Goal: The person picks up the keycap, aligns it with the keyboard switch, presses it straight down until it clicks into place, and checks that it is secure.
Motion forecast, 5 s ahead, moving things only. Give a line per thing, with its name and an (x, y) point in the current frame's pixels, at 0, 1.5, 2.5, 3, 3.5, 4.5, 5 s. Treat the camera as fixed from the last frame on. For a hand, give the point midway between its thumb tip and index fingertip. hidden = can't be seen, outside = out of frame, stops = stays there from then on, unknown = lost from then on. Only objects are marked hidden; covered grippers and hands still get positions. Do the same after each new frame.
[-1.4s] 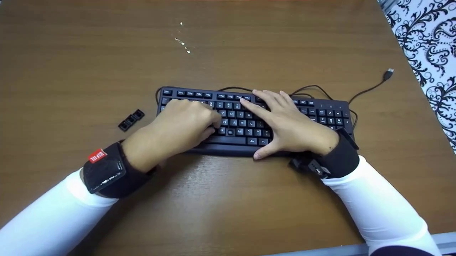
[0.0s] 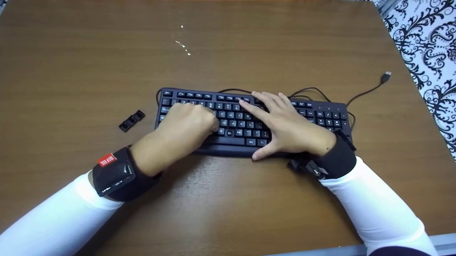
black keycap: (140, 114) (139, 114) (136, 106) (146, 106) (147, 110) (166, 105) (214, 124)
left hand: (211, 130) (141, 117) (136, 108) (146, 107) (149, 113) (170, 108) (217, 127)

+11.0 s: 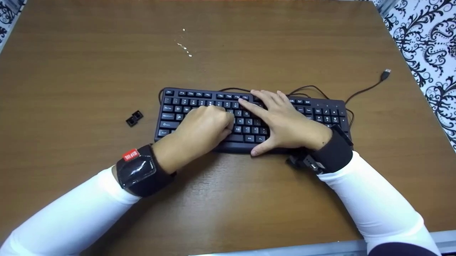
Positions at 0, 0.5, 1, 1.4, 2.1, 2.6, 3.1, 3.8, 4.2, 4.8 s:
black keycap: (138, 115) (138, 115) (138, 115) (138, 115) (138, 115) (138, 115) (139, 113) (143, 105) (157, 104) (166, 110)
left hand: (228, 131) (230, 130) (228, 130) (228, 129) (172, 118) (138, 118) (142, 117) (149, 108) (161, 106) (172, 113)

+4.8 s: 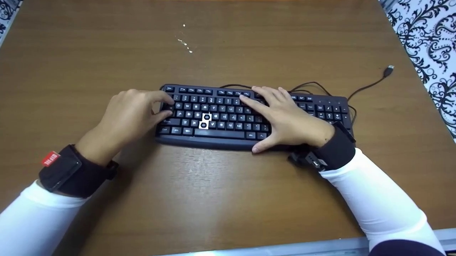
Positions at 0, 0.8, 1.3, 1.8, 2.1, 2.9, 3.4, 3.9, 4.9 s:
black keycap: (167, 107) (167, 109) (167, 111) (170, 109) (173, 108) (169, 108) (174, 109) (194, 112) (206, 114)
left hand: (173, 110) (170, 111) (171, 113) (176, 111) (178, 110) (177, 111) (180, 112) (198, 114) (205, 119)

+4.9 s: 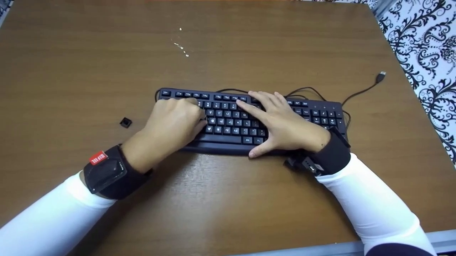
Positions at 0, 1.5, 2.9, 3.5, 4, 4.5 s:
black keycap: (126, 123) (126, 123) hidden (125, 120) (142, 108) (173, 113)
left hand: (202, 124) (200, 123) (132, 115) (133, 122) (149, 111) (178, 116)

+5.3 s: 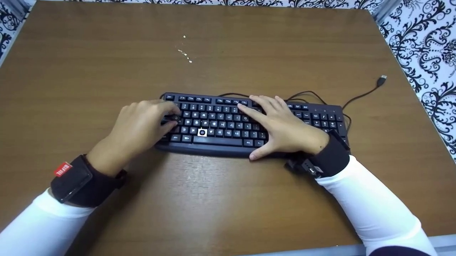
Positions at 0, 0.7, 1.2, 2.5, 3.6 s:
black keycap: (173, 118) (174, 114) (177, 115) (202, 129) hidden
left hand: (179, 120) (179, 116) (180, 119) (205, 134) (203, 135)

